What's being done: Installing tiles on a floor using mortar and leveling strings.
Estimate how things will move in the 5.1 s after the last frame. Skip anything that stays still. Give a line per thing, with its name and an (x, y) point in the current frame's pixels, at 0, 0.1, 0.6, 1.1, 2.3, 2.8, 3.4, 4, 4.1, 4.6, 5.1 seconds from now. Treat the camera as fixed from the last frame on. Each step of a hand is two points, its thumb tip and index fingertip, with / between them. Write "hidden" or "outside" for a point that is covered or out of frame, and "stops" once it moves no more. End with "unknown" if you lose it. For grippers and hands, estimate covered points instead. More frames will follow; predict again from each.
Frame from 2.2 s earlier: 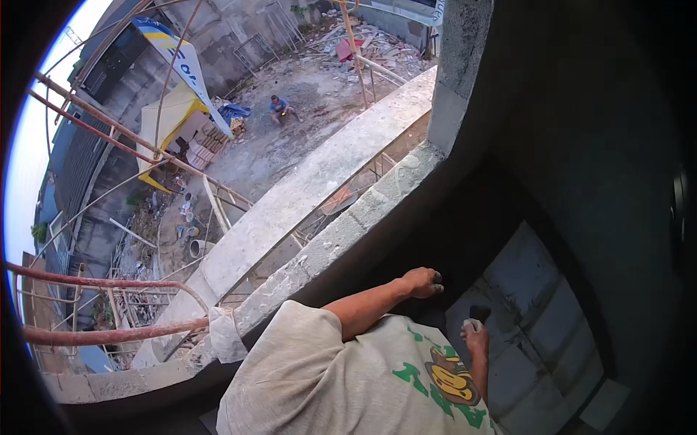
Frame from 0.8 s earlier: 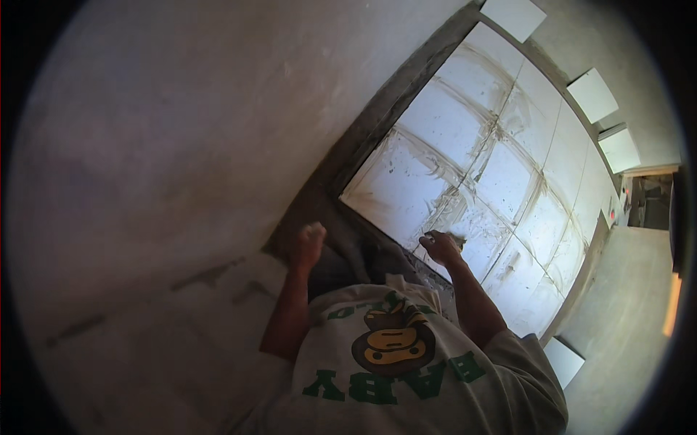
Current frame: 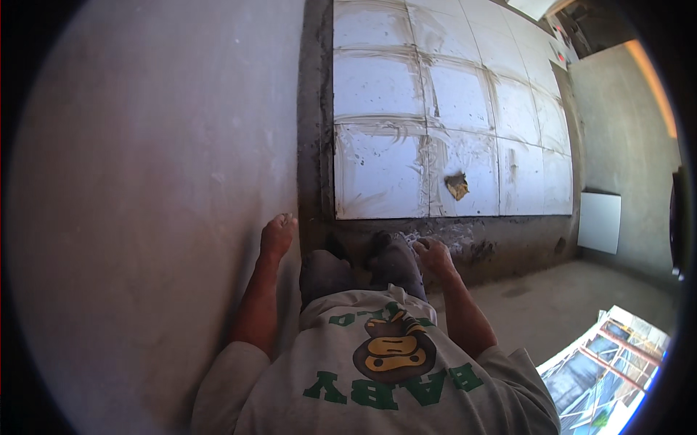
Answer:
left hand: (295, 219)/(290, 220) (302, 212)/(296, 212) (361, 215)/(353, 210) (346, 169)/(343, 170) (341, 133)/(334, 125) (341, 132)/(335, 124) (341, 129)/(334, 124) (338, 126)/(338, 127) (336, 124)/(336, 126) (337, 123)/(329, 125) (336, 123)/(330, 125)
right hand: (416, 244)/(418, 243) (419, 249)/(422, 248) (453, 241)/(453, 241) (408, 217)/(410, 217) (354, 182)/(357, 177) stops

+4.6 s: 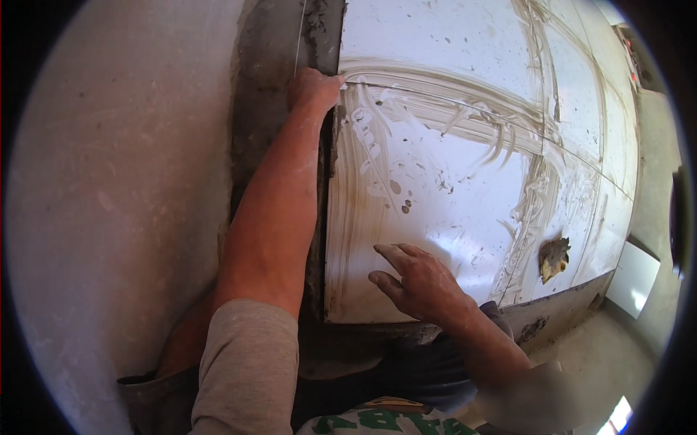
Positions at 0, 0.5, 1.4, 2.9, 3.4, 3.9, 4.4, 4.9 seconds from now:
left hand: (343, 81)/(322, 84) (342, 79)/(323, 84) (358, 110)/(331, 110) (365, 110)/(328, 114) (357, 117)/(326, 115) (352, 125)/(326, 120) (337, 118)/(317, 114) (300, 131)/(284, 129)
right hand: (376, 275)/(385, 248) (372, 269)/(381, 248) (369, 267)/(379, 242) (373, 257)/(382, 230) (383, 250)/(391, 228) (383, 258)/(392, 232) (380, 252)/(389, 225) (396, 258)/(405, 231)

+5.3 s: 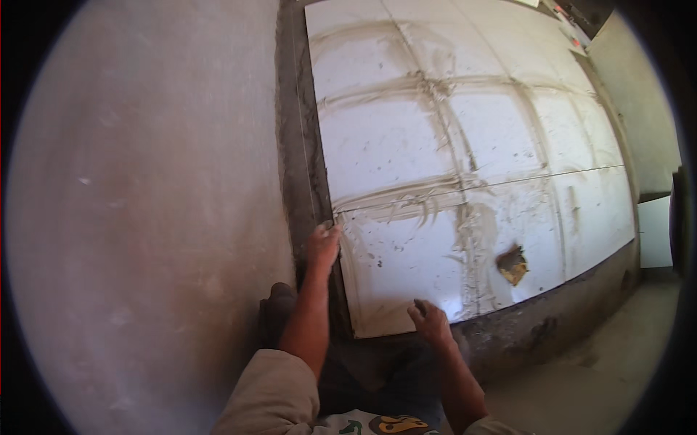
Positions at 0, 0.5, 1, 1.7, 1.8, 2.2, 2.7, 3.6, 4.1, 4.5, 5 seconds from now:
left hand: (336, 226)/(332, 224) (305, 178)/(305, 191) (310, 130)/(313, 140) (310, 124)/(314, 132) (310, 123)/(313, 131) (319, 128)/(317, 135) (335, 131)/(322, 131) (334, 133)/(327, 136) stops
right hand: (410, 310)/(417, 302) (462, 278)/(474, 268) (338, 153)/(344, 134) (318, 122)/(323, 103) unknown

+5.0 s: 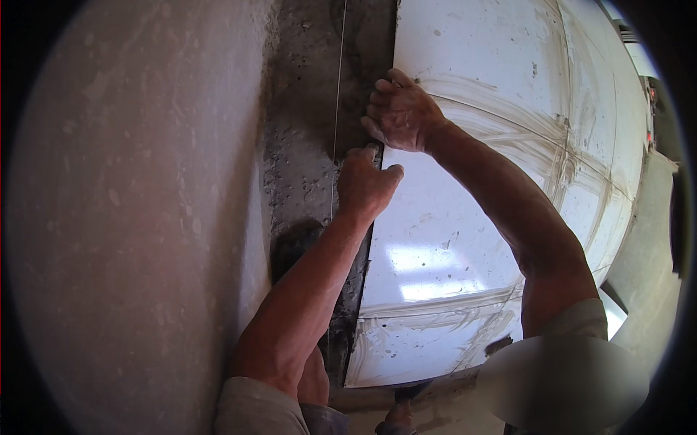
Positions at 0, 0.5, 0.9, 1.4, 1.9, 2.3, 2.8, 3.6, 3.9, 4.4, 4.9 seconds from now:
left hand: (397, 169)/(367, 153) (394, 173)/(371, 156) (390, 171)/(374, 157) (385, 173)/(367, 151) (389, 173)/(374, 156) (382, 172)/(369, 155) (383, 170)/(370, 150) (380, 167)/(369, 150) (376, 160)/(360, 147) (384, 148)/(358, 124) (380, 160)/(350, 138)
right hand: (375, 125)/(384, 124) (384, 149)/(375, 125) (375, 141)/(385, 136) (361, 131)/(378, 132) (358, 129)/(381, 132) (372, 135)/(383, 132) (363, 58)/(360, 48) (371, 101)/(370, 94) (374, 125)/(381, 118) (375, 126)/(387, 126) (366, 122)/(380, 122)

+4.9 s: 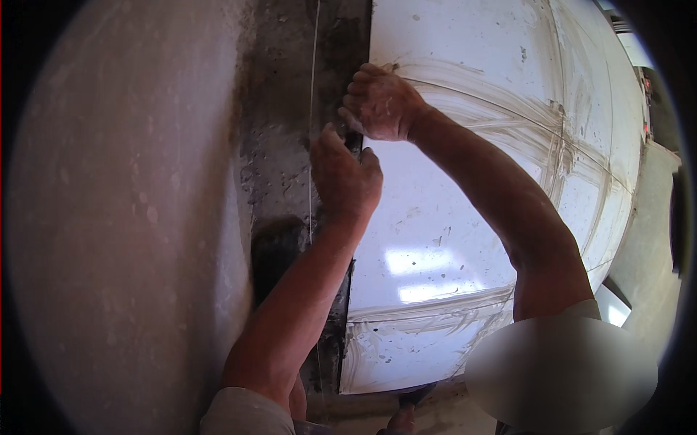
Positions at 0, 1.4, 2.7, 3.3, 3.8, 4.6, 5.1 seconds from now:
left hand: (362, 149)/(329, 127) (380, 165)/(353, 158) (378, 163)/(349, 145) (372, 168)/(346, 150) (371, 168)/(346, 149) (279, 129)/(276, 125) (341, 256)/(332, 242)
right hand: (347, 111)/(362, 110) (336, 107)/(368, 113) (329, 127)/(329, 106) (326, 102)/(337, 54) (330, 112)/(336, 88) (343, 180)/(344, 165) (380, 314)/(385, 297)

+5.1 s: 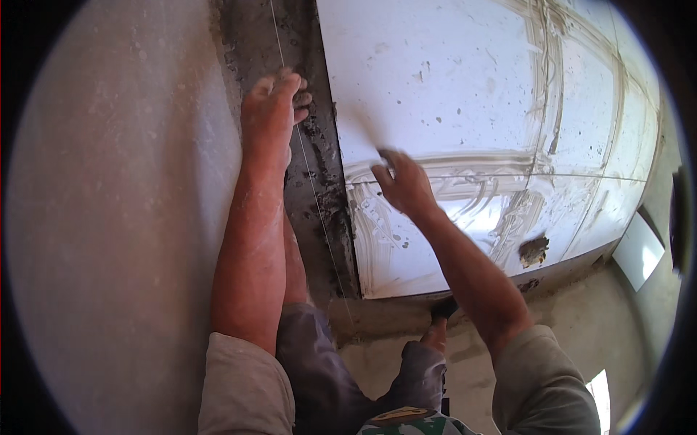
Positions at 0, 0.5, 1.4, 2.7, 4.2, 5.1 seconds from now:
small thin metal tool: hidden hidden hidden hidden (380, 187) (435, 262)
left hand: (294, 69)/(293, 72) (337, 176)/(323, 172) (324, 176)/(320, 181) (326, 176)/(321, 183) (392, 198)/(380, 185) (439, 270)/(432, 256)
right hand: (375, 168)/(380, 153) (403, 308)/(406, 300) (388, 319)/(390, 315) (395, 313)/(398, 308) (431, 304)/(427, 301) (469, 279)/(468, 275)

